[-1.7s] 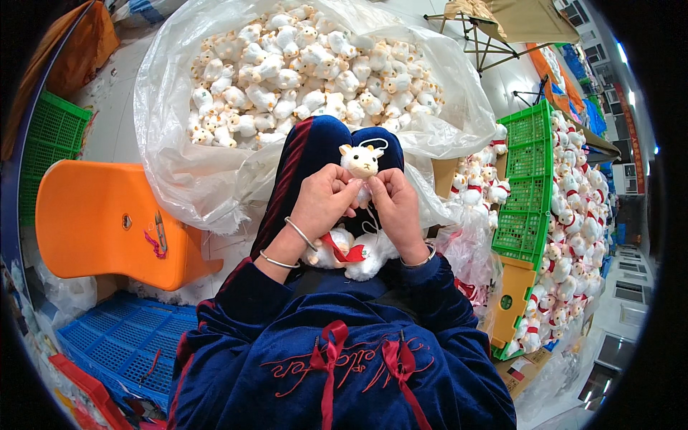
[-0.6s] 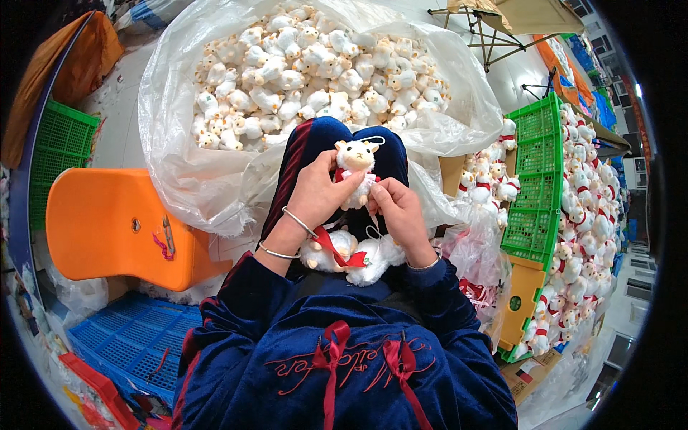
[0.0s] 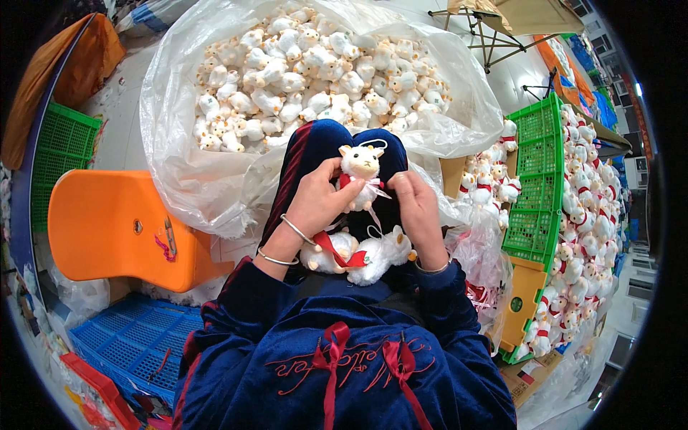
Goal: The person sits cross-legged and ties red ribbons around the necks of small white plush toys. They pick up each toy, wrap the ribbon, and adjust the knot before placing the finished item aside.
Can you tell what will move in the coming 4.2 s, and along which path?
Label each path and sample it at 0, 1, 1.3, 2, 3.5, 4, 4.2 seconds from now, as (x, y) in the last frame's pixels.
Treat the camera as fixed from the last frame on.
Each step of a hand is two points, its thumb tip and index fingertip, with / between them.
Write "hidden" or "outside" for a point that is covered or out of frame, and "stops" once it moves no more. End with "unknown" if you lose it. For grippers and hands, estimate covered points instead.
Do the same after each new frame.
white plush toy: (360, 175) (359, 187) (359, 187) (357, 185) (351, 177) (342, 181) (342, 181)
left hand: (358, 179)/(346, 165) (351, 201)/(344, 199) (346, 199)/(342, 196) (359, 201)/(349, 203) (354, 198)/(346, 192) (330, 184)/(328, 190) (330, 183)/(327, 190)
right hand: (397, 177)/(393, 185) (373, 196)/(374, 196) (372, 194)/(372, 195) (367, 197)/(368, 199) (363, 192)/(365, 193) (356, 186)/(363, 187) (358, 185)/(364, 187)

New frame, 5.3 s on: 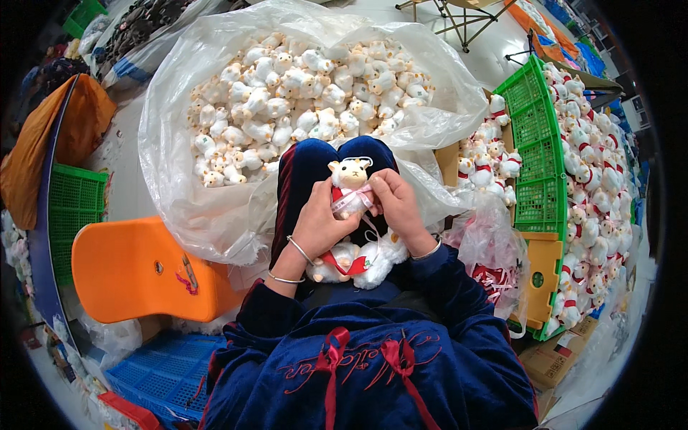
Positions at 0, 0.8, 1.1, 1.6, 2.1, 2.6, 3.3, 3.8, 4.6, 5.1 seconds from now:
white plush toy: (350, 186) (360, 185) (362, 180) (468, 152) hidden hidden hidden hidden hidden hidden
white plush toy: (380, 260) (380, 260) (380, 260) (380, 260) (380, 260) (380, 259) (399, 252) (377, 252) (366, 249) (374, 240)
red scarf with pale ribbon ties: (346, 267) (346, 267) (346, 267) (346, 267) (346, 267) (346, 267) (342, 211) (341, 212) (326, 190) (322, 163)
left hand: (357, 214)/(335, 176) (357, 193)/(352, 187) (359, 193)/(354, 178) (328, 200)/(330, 181) (329, 193)/(335, 189) (328, 201)/(335, 197) (341, 224)/(342, 228) (332, 216)/(353, 209) (319, 183)/(327, 164) (307, 161)/(310, 150)
right hand: (373, 177)/(366, 186) (364, 190)/(372, 189) (362, 188)/(366, 174) (454, 162)/(467, 146) (437, 226)/(439, 219) (390, 271)/(386, 231) (403, 262)/(406, 216) (399, 268)/(385, 224) (395, 270)/(376, 228) (395, 258)/(386, 215)

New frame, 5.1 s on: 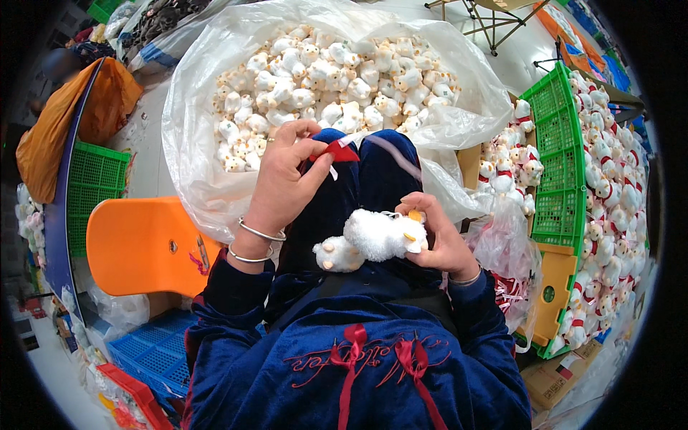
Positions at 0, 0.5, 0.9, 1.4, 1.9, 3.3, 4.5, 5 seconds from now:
white plush toy: (385, 234) (391, 229) (387, 230) (386, 246) (398, 239) (375, 227) stops
red scarf with pale ribbon ties: (337, 152) (391, 190) (384, 201) (379, 210) (387, 220) (354, 227) stops
left hand: (324, 149)/(327, 139) (383, 198)/(376, 195) (376, 203)/(373, 199) (367, 229)/(368, 222) (384, 260)/(388, 229) (372, 238)/(364, 231) (372, 237)/(356, 238) (366, 235)/(359, 234)
right hand: (406, 255)/(400, 210) (407, 247)/(395, 195) (402, 247)/(388, 201) (397, 259)/(384, 234) (396, 248)/(388, 200) (382, 235)/(383, 224) (396, 230)/(397, 228) (389, 221)/(392, 222)

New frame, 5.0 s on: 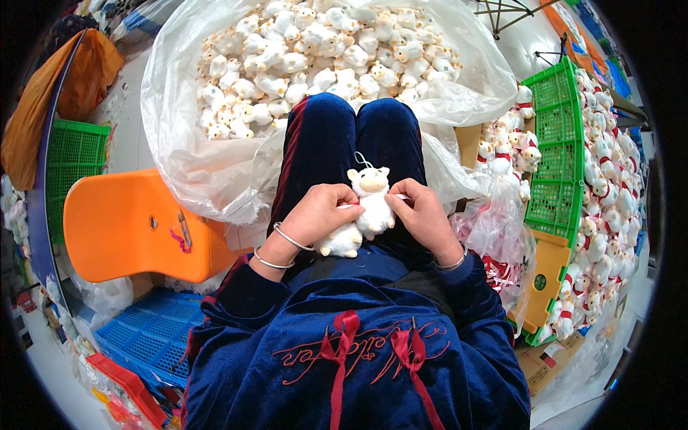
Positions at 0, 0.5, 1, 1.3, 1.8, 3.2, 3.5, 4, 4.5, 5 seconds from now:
red scarf with pale ribbon ties: (353, 204) (357, 187) (365, 185) (367, 183) (369, 176) (373, 179) (374, 178) (380, 182) (373, 181) (373, 178)
left hand: (362, 211)/(354, 209) (362, 187)/(352, 188) (365, 192)/(362, 192) (365, 190)/(362, 183) (372, 184)/(372, 182) (373, 187)/(368, 186) (372, 183)/(369, 180) (373, 186)/(373, 181) (372, 185)/(369, 178) (373, 184)/(372, 183)
right hand: (388, 197)/(390, 197) (382, 186)/(386, 183) (376, 187)/(377, 183) (375, 188)/(373, 184) (376, 186)/(376, 183) (387, 182)/(392, 175) (383, 172)/(391, 166) (393, 204)/(401, 202) (377, 186)/(386, 186) (378, 181)/(381, 176)

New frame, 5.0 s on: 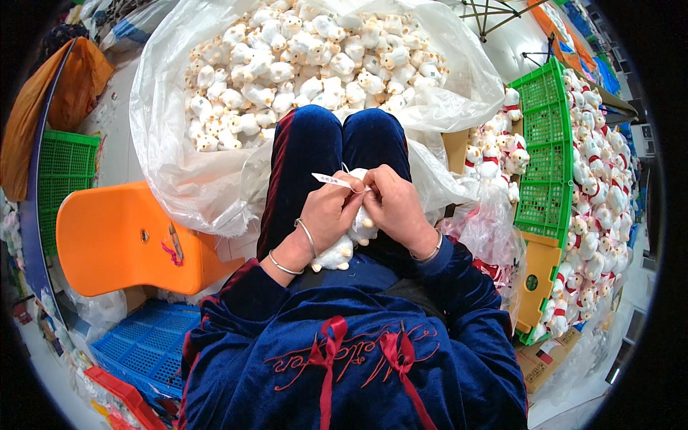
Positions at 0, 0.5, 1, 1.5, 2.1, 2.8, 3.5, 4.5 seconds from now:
red scarf with pale ribbon ties: (360, 188) (365, 195) (369, 195) (368, 195) (357, 198) (361, 202) (364, 195) (377, 198)
left hand: (360, 194)/(360, 193) (363, 204)/(363, 198) (360, 208)/(359, 205) (361, 209)/(358, 205) (349, 206)/(346, 208) (357, 210)/(362, 215) (364, 201)/(363, 199) (370, 200)/(372, 198)
right hand: (365, 191)/(368, 186) (373, 199)/(376, 194) (385, 189)/(397, 188) (384, 182)/(390, 193) (365, 195)/(371, 187) (363, 204)/(367, 197) (369, 194)/(370, 197) (389, 201)/(395, 195)

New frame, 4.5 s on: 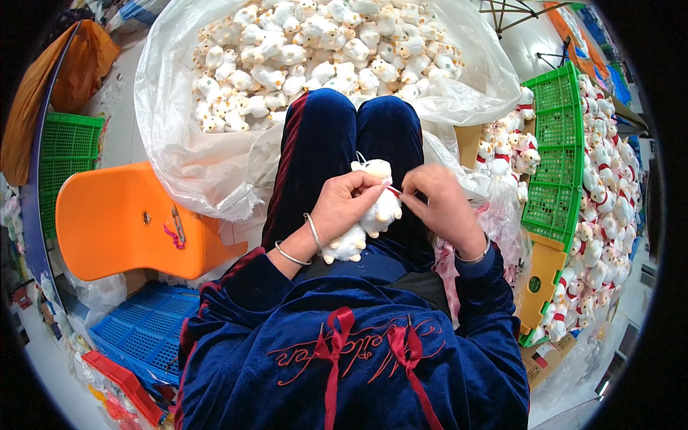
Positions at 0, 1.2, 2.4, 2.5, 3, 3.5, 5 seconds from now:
left hand: (382, 190)/(384, 187) (385, 194)/(390, 191) (389, 189)/(387, 190) (388, 188)/(387, 190) (389, 190)/(387, 192) (387, 194)/(384, 194) (371, 184)/(372, 202)
right hand: (402, 192)/(409, 186) (392, 183)/(392, 183) (397, 196)/(397, 192) (395, 196)/(397, 191) (395, 193)/(401, 188) (395, 196)/(399, 190) (399, 198)/(405, 192)

